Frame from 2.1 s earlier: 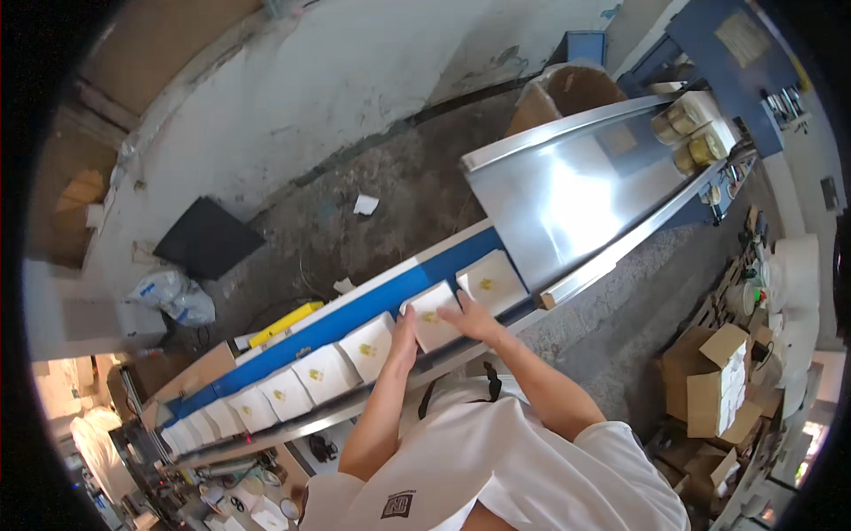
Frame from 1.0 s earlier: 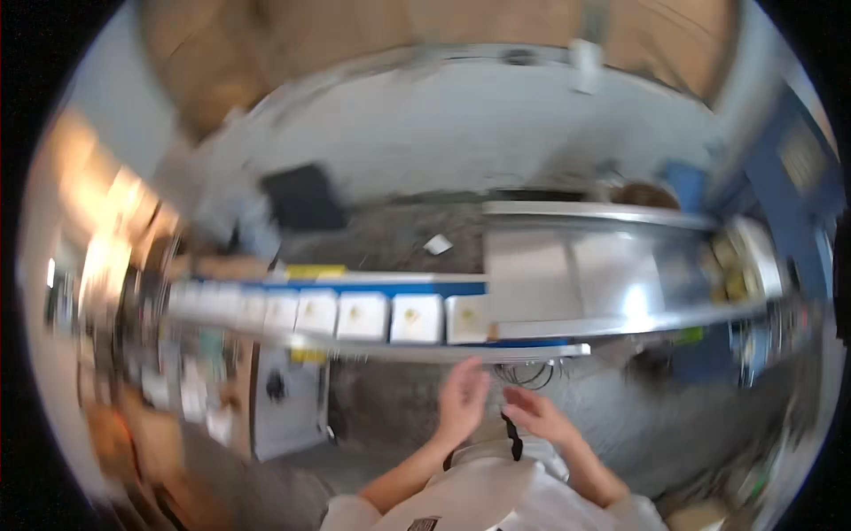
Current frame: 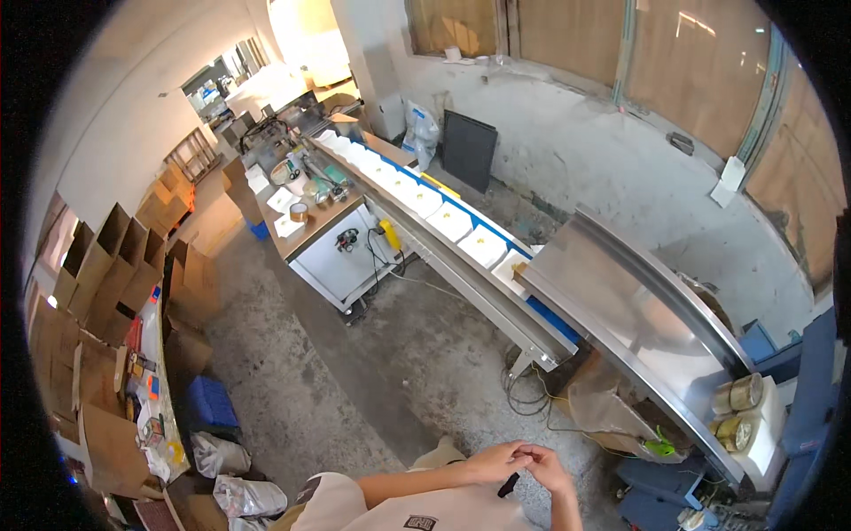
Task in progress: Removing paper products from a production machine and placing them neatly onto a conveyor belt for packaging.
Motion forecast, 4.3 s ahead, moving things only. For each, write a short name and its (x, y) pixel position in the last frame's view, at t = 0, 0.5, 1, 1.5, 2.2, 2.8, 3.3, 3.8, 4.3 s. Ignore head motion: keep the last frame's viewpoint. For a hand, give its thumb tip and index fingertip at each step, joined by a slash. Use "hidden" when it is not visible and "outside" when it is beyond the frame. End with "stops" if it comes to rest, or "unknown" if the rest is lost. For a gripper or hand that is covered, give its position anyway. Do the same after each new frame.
left hand: (533, 460)/(529, 443) (449, 442)/(450, 427) (329, 386)/(339, 382) (251, 336)/(256, 338) (228, 254)/(233, 259) (233, 198)/(239, 211) (249, 196)/(251, 201) (249, 197)/(253, 194) (257, 190)/(262, 192)
right hand: (523, 458)/(518, 450) (453, 441)/(449, 432) (328, 399)/(330, 393) (235, 316)/(238, 316) (242, 252)/(250, 253) (262, 178)/(273, 177) (253, 189)/(261, 184) (261, 191)/(268, 196) (247, 205)/(264, 195)

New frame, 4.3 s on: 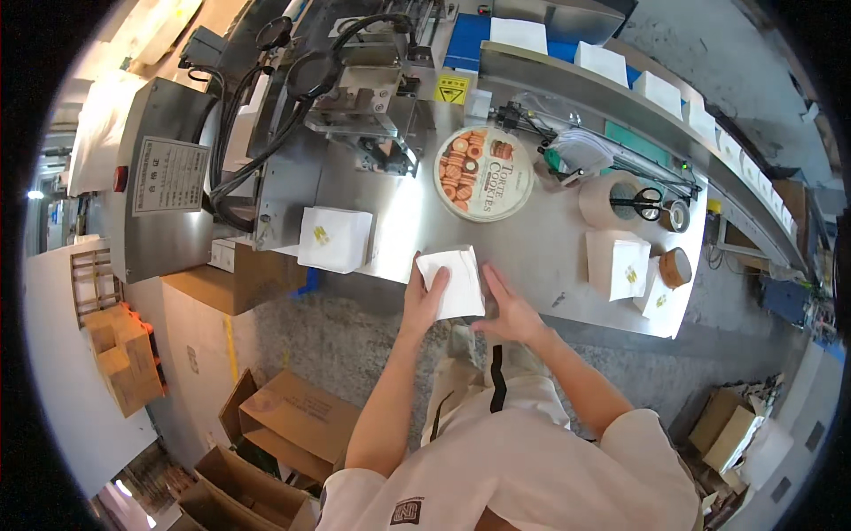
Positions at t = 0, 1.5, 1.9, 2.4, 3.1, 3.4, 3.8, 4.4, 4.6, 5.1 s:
white napkin stack with gold logo: (452, 281) (492, 330) (571, 400) (658, 455) (699, 461) (718, 449) (743, 421) (780, 362) (790, 342) (802, 263)
left hand: (449, 270)/(427, 254) (439, 318)/(476, 300) (534, 383)/(568, 372) (659, 473)/(666, 441) (710, 470)/(712, 456) (730, 454)/(729, 444) (755, 424)/(752, 414) (787, 365)/(783, 355) (795, 341)/(791, 333) (782, 315)/(777, 307)
right hand: (479, 325)/(495, 267) (532, 350)/(557, 295) (611, 424)/(620, 380) (676, 472)/(687, 446) (704, 480)/(704, 468) (724, 466)/(724, 455) (750, 433)/(747, 424) (789, 371)/(785, 362) (798, 348)/(794, 341) (808, 265)/(804, 262)

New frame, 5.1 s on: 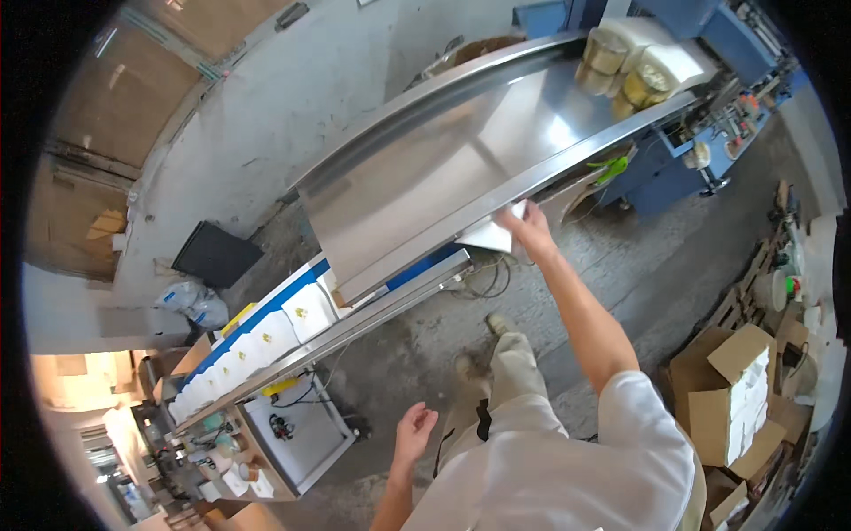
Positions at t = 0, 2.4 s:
left hand: (439, 415)/(429, 404) outside
right hand: (506, 214)/(512, 207) outside/(357, 527)

